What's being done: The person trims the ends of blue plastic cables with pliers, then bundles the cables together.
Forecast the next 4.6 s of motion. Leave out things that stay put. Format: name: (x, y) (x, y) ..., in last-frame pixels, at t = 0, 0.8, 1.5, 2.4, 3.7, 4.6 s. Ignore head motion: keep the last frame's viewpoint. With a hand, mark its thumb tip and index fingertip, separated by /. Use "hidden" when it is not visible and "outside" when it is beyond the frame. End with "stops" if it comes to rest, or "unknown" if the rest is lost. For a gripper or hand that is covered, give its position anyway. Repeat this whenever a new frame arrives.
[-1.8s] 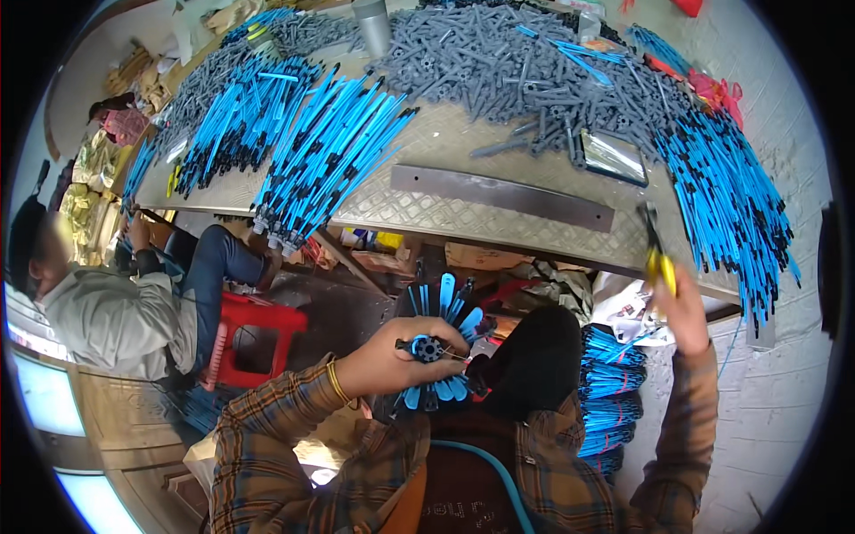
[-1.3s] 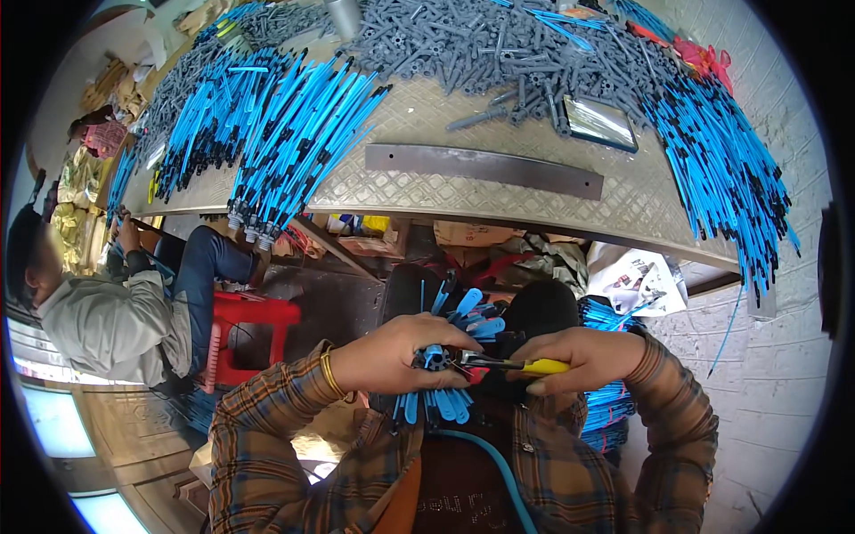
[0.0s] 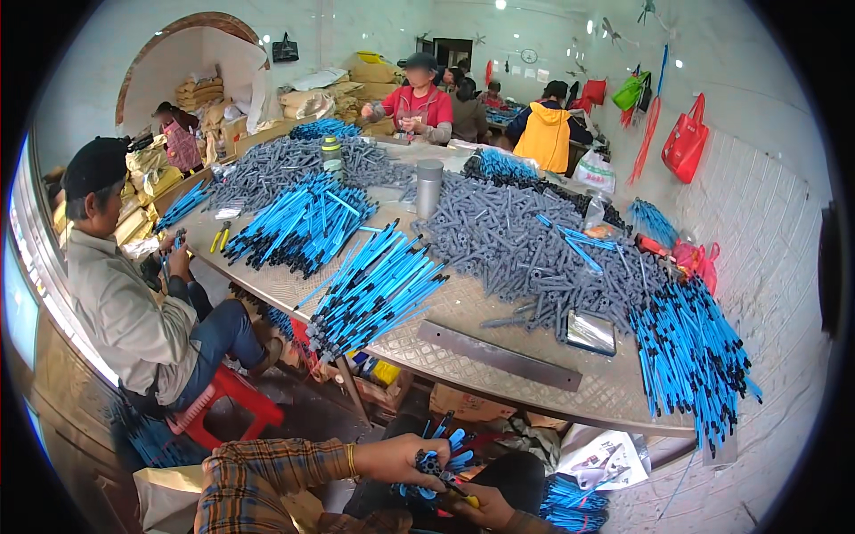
yellow-handled pliers: (458, 494) (482, 493) (487, 485) (479, 495) (473, 508) (625, 399)
blue rod bundle with grey hub: (436, 462) (449, 460) (442, 452) (439, 462) (440, 469) (457, 447)
left hand: (441, 490)/(440, 467) (450, 486)/(459, 468) (445, 482)/(459, 462) (437, 497)/(454, 471) (435, 501)/(460, 479) (455, 471)/(469, 452)
right hand: (454, 510)/(448, 488) (484, 514)/(468, 498) (496, 500)/(490, 481) (484, 508)/(487, 483) (485, 521)/(472, 529) (627, 419)/(636, 403)

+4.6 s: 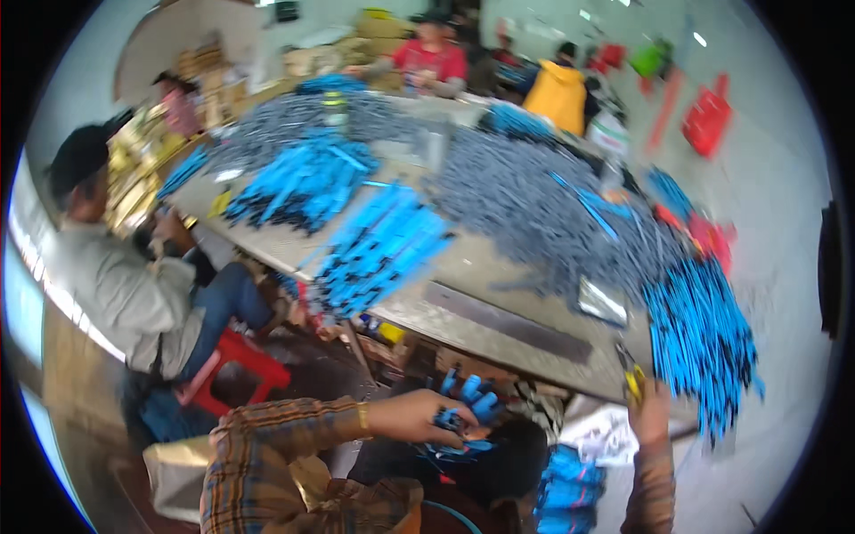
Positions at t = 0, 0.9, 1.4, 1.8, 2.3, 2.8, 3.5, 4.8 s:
blue rod bundle with grey hub: (458, 418) (466, 245) (387, 257) (381, 246) (391, 252) stops
bunch of blue rods with black tips: hidden hidden hidden hidden hidden (654, 296) (578, 324) (539, 400)
left hand: (456, 442)/(471, 422) (324, 299)/(309, 278) (322, 307)/(307, 286) (339, 301)/(326, 286) (319, 317)/(314, 300) (504, 341)/(511, 326) (518, 272)/(537, 286) (504, 353)/(518, 380)
right hand: (631, 394)/(642, 378) (435, 292)/(430, 281) (393, 273)/(390, 288) (377, 269)/(368, 289) (646, 350)/(653, 348) (665, 343)/(671, 335) (626, 396)/(630, 378) (643, 380)/(646, 374)

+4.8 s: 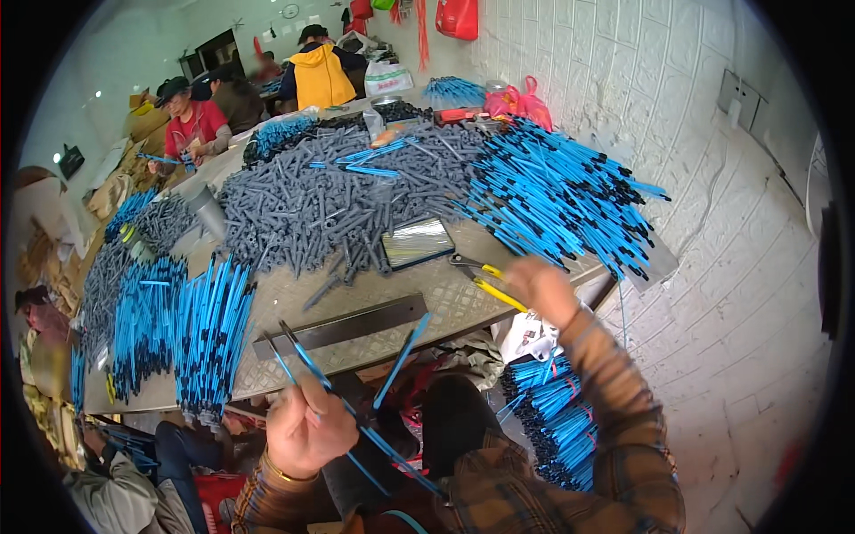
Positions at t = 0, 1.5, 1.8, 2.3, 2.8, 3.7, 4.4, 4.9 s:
bunch of blue rods with black tips: (350, 407) (354, 366) (353, 374) (355, 399) (357, 401) (356, 409) (372, 426) (364, 384)
left hand: (283, 391)/(314, 404) (294, 348)/(318, 324) (287, 350)/(308, 336) (333, 385)/(349, 377) (341, 373)/(361, 348) (346, 389)/(331, 382) (360, 436)/(379, 430) (363, 372)/(375, 346)
right hand: (510, 286)/(511, 277) (455, 395)/(458, 408) (457, 398)/(449, 417) (542, 244)/(544, 238) (578, 269)/(583, 270) (458, 421)/(453, 436) (519, 242)/(526, 240) (517, 247)/(524, 246)

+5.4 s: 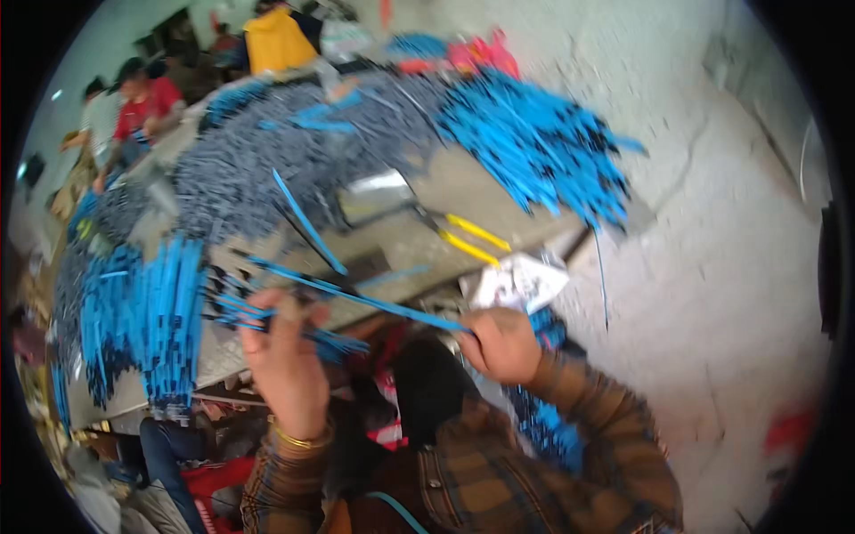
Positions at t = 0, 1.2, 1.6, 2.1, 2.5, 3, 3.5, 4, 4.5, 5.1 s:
bunch of blue rods with black tips: (294, 318) (339, 341) (338, 342) (328, 322) (320, 344) (342, 370) (319, 341) (324, 345) (323, 354) (317, 345)
left hand: (284, 304)/(271, 292) (341, 345)/(350, 309) (333, 322)/(340, 297) (313, 296)/(307, 293) (305, 335)/(297, 321) (350, 364)/(362, 341) (293, 319)/(298, 298) (311, 321)/(304, 311) (290, 338)/(297, 327) (323, 329)/(327, 301)
right hand: (455, 338)/(461, 323) (505, 157)/(519, 158) (494, 177)/(511, 188) (439, 381)/(441, 375) (469, 302)/(457, 289) (528, 189)/(529, 186) (445, 351)/(436, 353) (419, 387)/(404, 364) (507, 219)/(507, 206) (531, 216)/(529, 217)

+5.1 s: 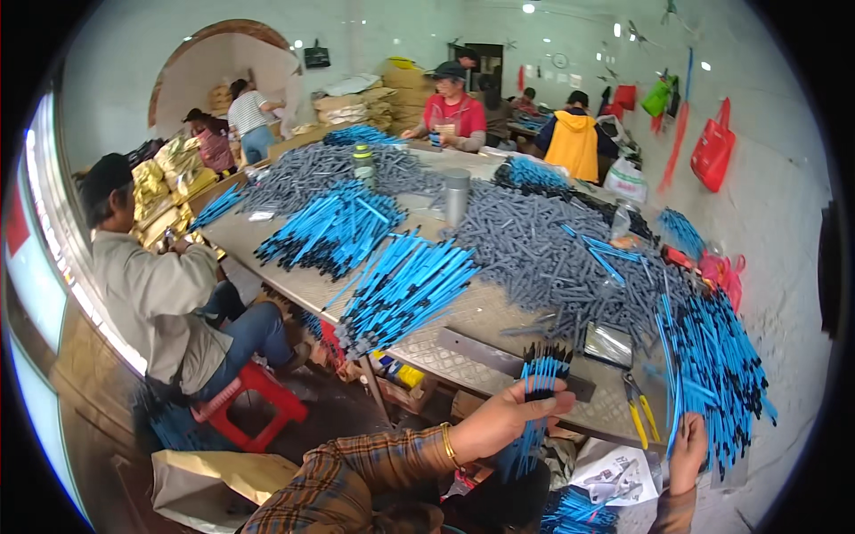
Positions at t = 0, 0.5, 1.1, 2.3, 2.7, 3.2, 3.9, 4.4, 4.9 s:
bunch of blue rods with black tips: (534, 407) (529, 394) (518, 416) (488, 494) (490, 482) (493, 462) (488, 488) (495, 505) (483, 478)
left hand: (551, 402)/(564, 388) (528, 374)/(535, 361) (522, 401)/(530, 393) (489, 505)/(502, 502) (498, 508)/(509, 503) (498, 486)/(507, 481) (485, 501)/(498, 495) (482, 514)/(497, 512) (474, 466)/(477, 470)
right hand: (684, 426)/(682, 426) (587, 464)/(585, 457) (564, 470)/(561, 457) (497, 516)/(497, 515) (517, 497)/(514, 501) (522, 494)/(516, 499) (520, 498)/(515, 501) (497, 504)/(498, 503) (550, 493)/(548, 482)

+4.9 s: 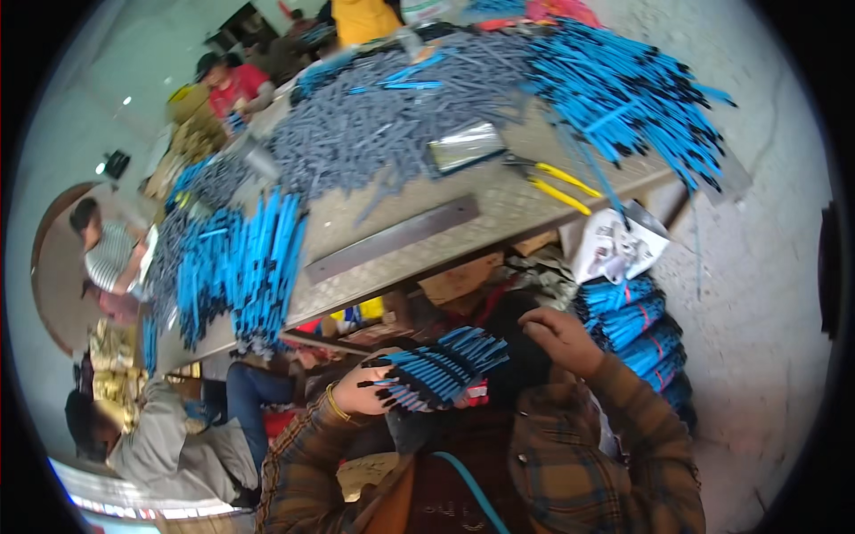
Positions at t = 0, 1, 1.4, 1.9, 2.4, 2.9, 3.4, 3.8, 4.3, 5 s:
bunch of blue rods with black tips: (438, 370) (371, 412) (363, 300) (382, 282) (386, 277) (397, 238) (387, 279) stops
left hand: (415, 367)/(430, 365) (355, 393)/(390, 412) (365, 336)/(384, 318) (398, 308)/(408, 290) (406, 293)/(418, 282) (418, 266)/(425, 248) (404, 271)/(410, 258) (402, 276)/(405, 261) stops
right hand: (527, 332)/(521, 321) (433, 403)/(387, 349) (392, 228)/(387, 213) (476, 156)/(478, 152) (479, 149)/(477, 146) (501, 119)/(502, 118) (411, 219)/(402, 213) (400, 237)/(389, 230) (394, 238)/(393, 230) (391, 237)/(393, 229)

